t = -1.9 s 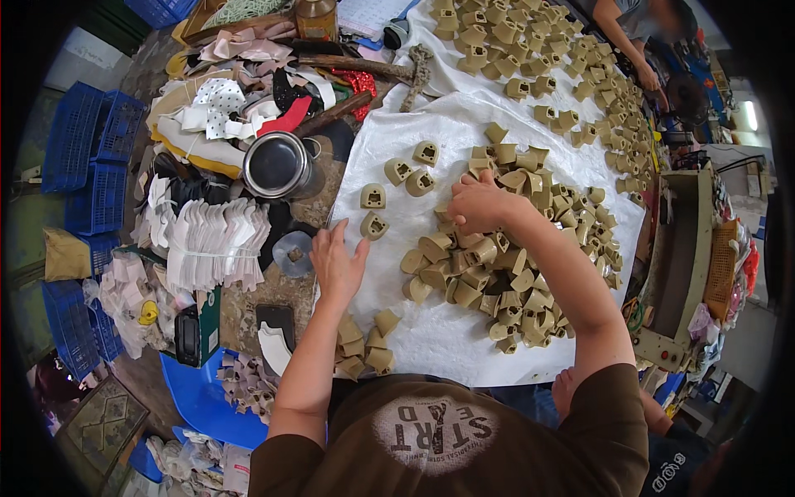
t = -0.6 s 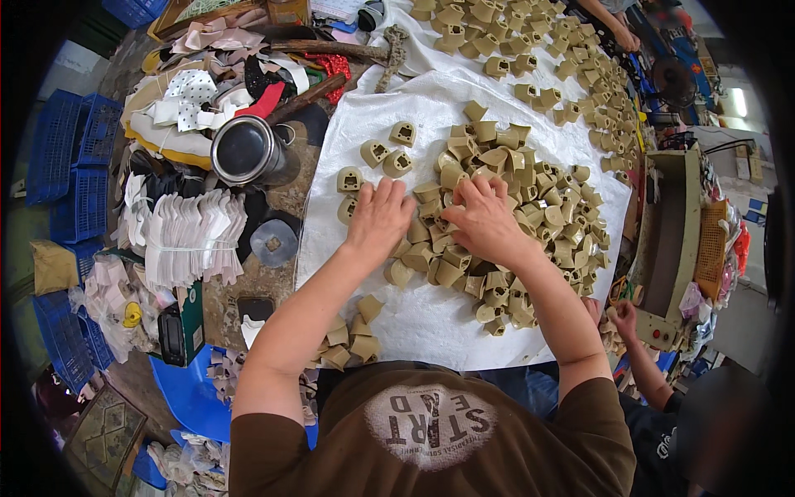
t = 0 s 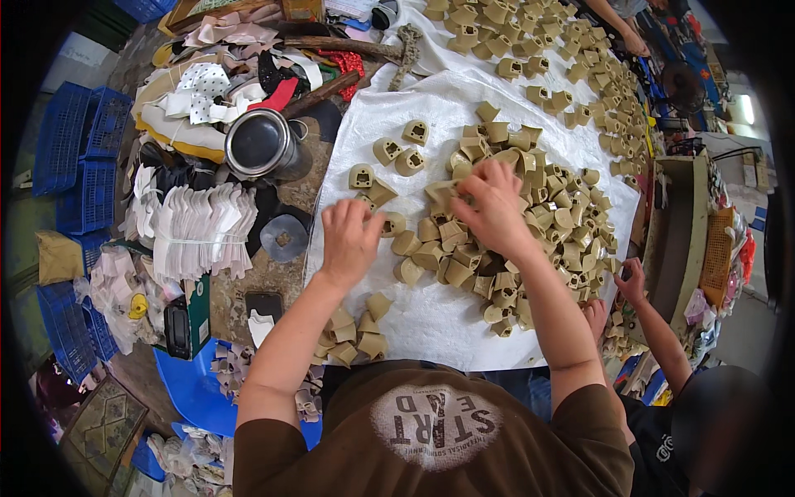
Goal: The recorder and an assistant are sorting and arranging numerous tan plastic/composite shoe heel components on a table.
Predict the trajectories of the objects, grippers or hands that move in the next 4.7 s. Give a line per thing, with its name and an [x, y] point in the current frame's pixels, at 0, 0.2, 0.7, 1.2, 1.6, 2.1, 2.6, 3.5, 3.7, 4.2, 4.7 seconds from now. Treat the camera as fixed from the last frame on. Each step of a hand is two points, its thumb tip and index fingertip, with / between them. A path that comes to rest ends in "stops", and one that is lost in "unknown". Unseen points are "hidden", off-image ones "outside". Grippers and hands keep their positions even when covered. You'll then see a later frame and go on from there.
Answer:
tan shoe heel: [379, 191] [383, 189] [381, 180] [380, 171] [358, 132] [358, 142] stops
tan shoe heel: [441, 194] [415, 187] [410, 192] stops
tan shoe heel: hidden hidden hidden hidden hidden [460, 150] [442, 135] stops
tan shoe heel: hidden hidden hidden hidden hidden hidden hidden [470, 127] [453, 107] [443, 110] [443, 110]
left hand: [377, 230]/[383, 217] [371, 203]/[378, 188] [389, 194]/[401, 184] [376, 193]/[378, 150] [357, 148]/[374, 121] [368, 164]/[382, 143] [392, 213]/[401, 191] [432, 153]/[433, 148] [418, 145]/[423, 129] [419, 217]/[425, 201] [436, 223]/[435, 199]
right hand: [456, 204]/[461, 194] [422, 197]/[426, 189] [441, 197]/[440, 182] [479, 185]/[475, 183] [464, 178]/[459, 180] [470, 170]/[462, 156] [461, 129]/[457, 112] [475, 136]/[479, 131] [458, 114]/[460, 109] [469, 164]/[474, 152] [464, 173]/[470, 159]

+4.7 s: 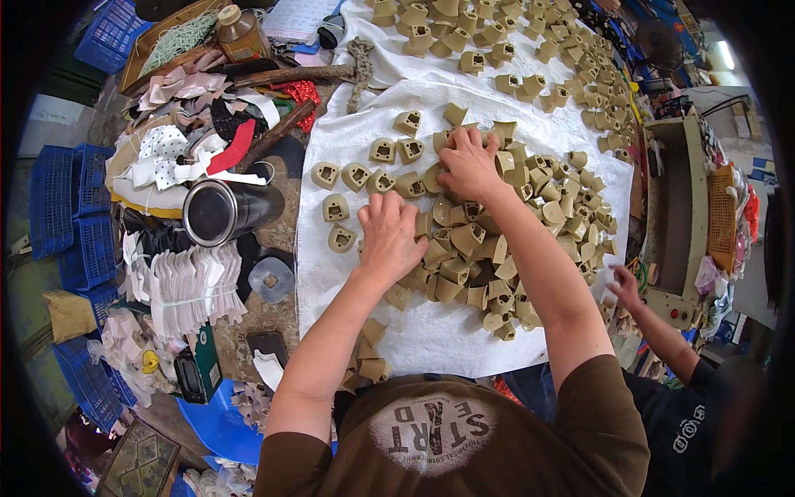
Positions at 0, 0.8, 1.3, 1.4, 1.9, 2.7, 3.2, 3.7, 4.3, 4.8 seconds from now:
tan shoe heel: hidden hidden hidden hidden hidden [424, 251] [426, 327] [427, 357] [446, 371] [446, 371]
tan shoe heel: hidden hidden hidden hidden hidden hidden [511, 283] [454, 360] stops
tan shoe heel: hidden hidden hidden hidden hidden hidden hidden [501, 324] [499, 331] [476, 352]
left hand: [419, 240]/[414, 216] [358, 176]/[340, 159] [337, 200]/[330, 184] [339, 207]/[331, 189] [329, 231]/[324, 212] [423, 258]/[413, 237] [410, 331]/[406, 306] [410, 373]/[422, 361] [481, 322]/[498, 316] [476, 320]/[480, 314]
right hand: [443, 182]/[447, 165] [447, 177]/[444, 165] [450, 173]/[448, 160] [445, 155]/[441, 138] [416, 164]/[415, 139] [471, 233]/[470, 229] [485, 305]/[497, 296] [441, 383]/[453, 368] [501, 343]/[500, 338] [474, 362]/[478, 357]

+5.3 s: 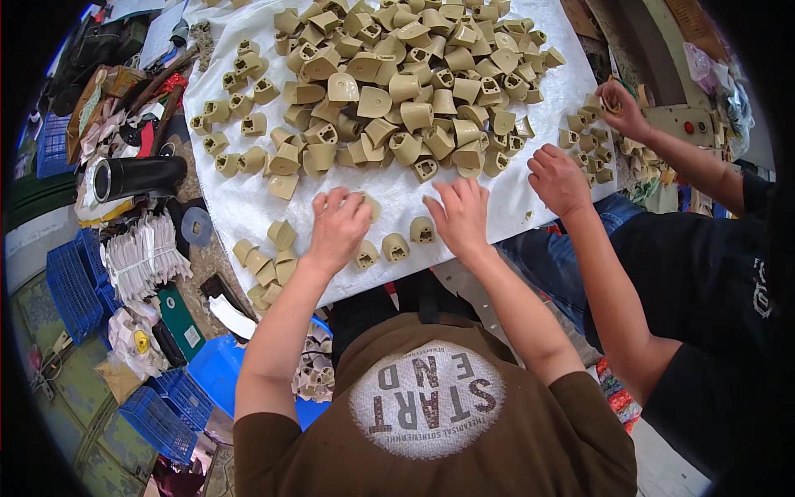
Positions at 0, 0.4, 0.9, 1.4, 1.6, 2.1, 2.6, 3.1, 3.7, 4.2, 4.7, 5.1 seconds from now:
tan shoe heel: [368, 207] [349, 218] stops
tan shoe heel: hidden [429, 190] [447, 226] stops
tan shoe heel: [405, 148] [405, 148] [405, 148] [408, 148] [405, 149] [378, 212] [378, 211] hidden hidden [378, 212] stops
tan shoe heel: hidden hidden hidden [470, 157] [465, 156] [428, 199] [407, 205] stops
tan shoe heel: hidden hidden hidden hidden hidden hidden [462, 171] [462, 183] [441, 199] stops
tan shoe heel: hidden hidden hidden hidden hidden hidden hidden hidden hidden hidden [377, 148] [406, 147]
left hand: [365, 227]/[366, 218] [353, 245]/[354, 226] [355, 234]/[359, 219] [406, 169]/[395, 140] [399, 169]/[392, 141] [372, 228]/[369, 215] [383, 230]/[381, 218] [401, 223]/[405, 214] [415, 224]/[412, 217] [378, 184]/[373, 165] [375, 153]/[363, 128] [398, 168]/[386, 140]
right hand: [426, 206]/[432, 189] [442, 200]/[441, 195] [463, 249]/[459, 234] [472, 162]/[484, 147] [469, 166]/[477, 151] [435, 213]/[441, 192] [418, 221]/[418, 206] [463, 184]/[473, 180] [466, 219]/[448, 207] [448, 164]/[461, 156] [462, 148]/[442, 141] [460, 169]/[462, 146]

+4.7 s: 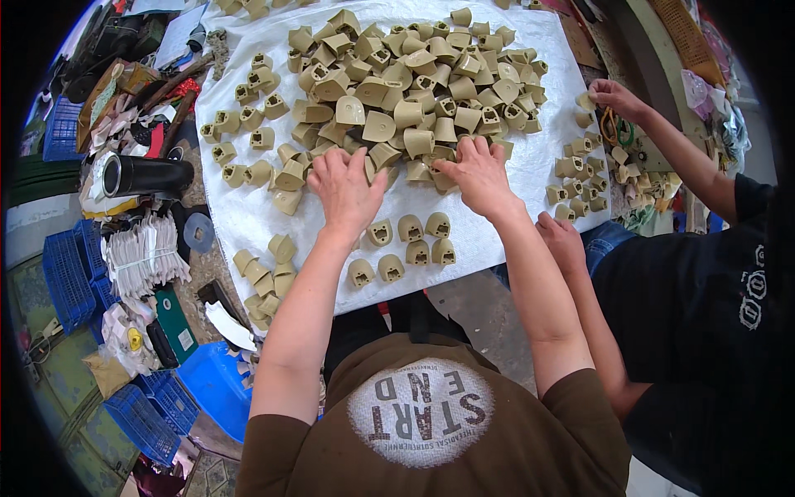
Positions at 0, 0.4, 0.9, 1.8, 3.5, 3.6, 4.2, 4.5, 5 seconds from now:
tan shoe heel: [379, 171] [406, 172] [464, 254] hidden hidden hidden hidden hidden hidden
tan shoe heel: [443, 168] [449, 170] [480, 246] [462, 230] [462, 230] [462, 230] hidden hidden hidden
tan shoe heel: hidden hidden hidden hidden [356, 180] [356, 180] [359, 189] [366, 188] [358, 205]
tan shoe heel: hidden hidden hidden hidden [284, 202] [284, 202] [284, 202] [284, 202] [295, 214]
left hand: [377, 177]/[367, 152] [397, 192]/[388, 165] [453, 269]/[464, 254] [443, 240]/[446, 223] [318, 237]/[317, 214] [320, 236]/[321, 214] [298, 236]/[295, 218] [287, 224]/[274, 211] [296, 219]/[284, 214]
right hand: [460, 176]/[441, 168] [457, 196]/[460, 174] [478, 263]/[487, 252] [475, 235]/[483, 221] [386, 211]/[387, 199] [382, 210]/[381, 197] [376, 208]/[370, 204] [376, 194]/[365, 188] [368, 222]/[353, 212]

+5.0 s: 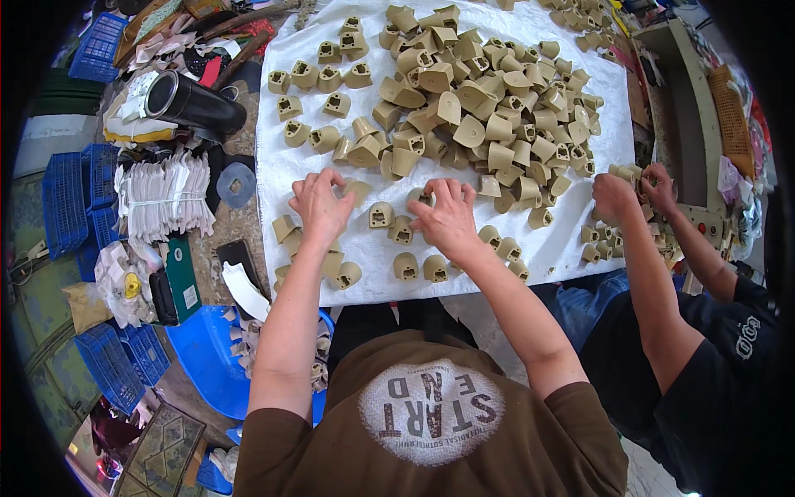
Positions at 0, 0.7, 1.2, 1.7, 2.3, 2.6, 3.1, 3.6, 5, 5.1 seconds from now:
tan shoe heel: [402, 162] [406, 161] [415, 177] [405, 233] stops
tan shoe heel: hidden [366, 151] [350, 164] [334, 177] [323, 176] [368, 253] stops
tan shoe heel: hidden hidden hidden [407, 144] [407, 144] [407, 144] [415, 146] [438, 234] stops
tan shoe heel: hidden hidden hidden hidden hidden hidden [397, 167] [396, 165] [342, 208] hidden
left hand: [350, 196]/[337, 187] [357, 216]/[365, 192] [351, 160]/[368, 142] [328, 193]/[324, 164] [327, 195]/[306, 183] [363, 262]/[357, 246] [380, 272]/[375, 253] [379, 176]/[388, 159] [339, 219]/[338, 191] [345, 211]/[348, 185]
right hand: [424, 218]/[413, 204] [409, 182]/[415, 151] [427, 194]/[437, 175] [414, 251]/[424, 228] [421, 231]/[425, 214] [421, 176]/[429, 159] [426, 160]/[434, 156] [447, 247]/[455, 243] [472, 107]/[474, 106] [478, 108]/[481, 108]

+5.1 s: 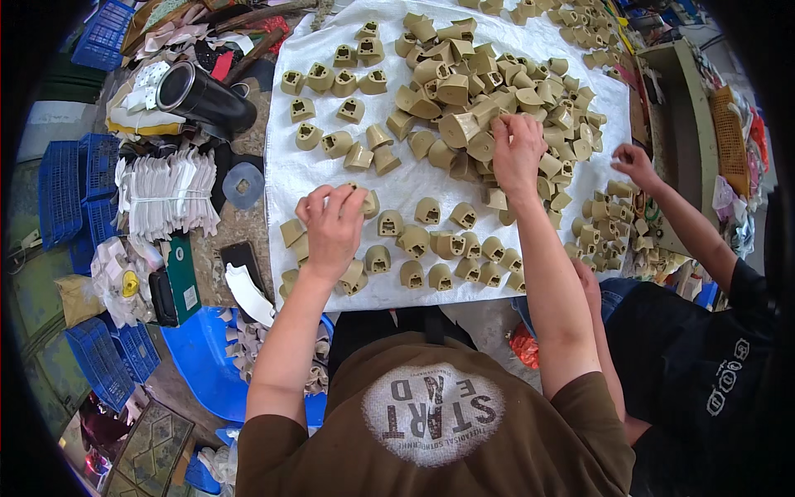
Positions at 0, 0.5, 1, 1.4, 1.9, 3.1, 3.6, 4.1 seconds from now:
tan shoe heel: [460, 129] [433, 202] [428, 222] [393, 216] [393, 222] hidden hidden hidden
tan shoe heel: [486, 114] [458, 173] [447, 193] [436, 208] [433, 213] stops
left hand: [357, 217]/[363, 192] [387, 226]/[386, 191] [414, 245]/[420, 224] [388, 231]/[392, 226] [386, 262]/[391, 254] [339, 182]/[340, 182] [354, 162]/[348, 149] [370, 150]/[365, 127]
right hand: [493, 123]/[495, 123] [470, 182]/[474, 182] [457, 199]/[462, 200] [455, 200]/[457, 201] [454, 208]/[455, 200] [410, 209]/[409, 202] [461, 170]/[467, 156] [455, 181]/[461, 168]

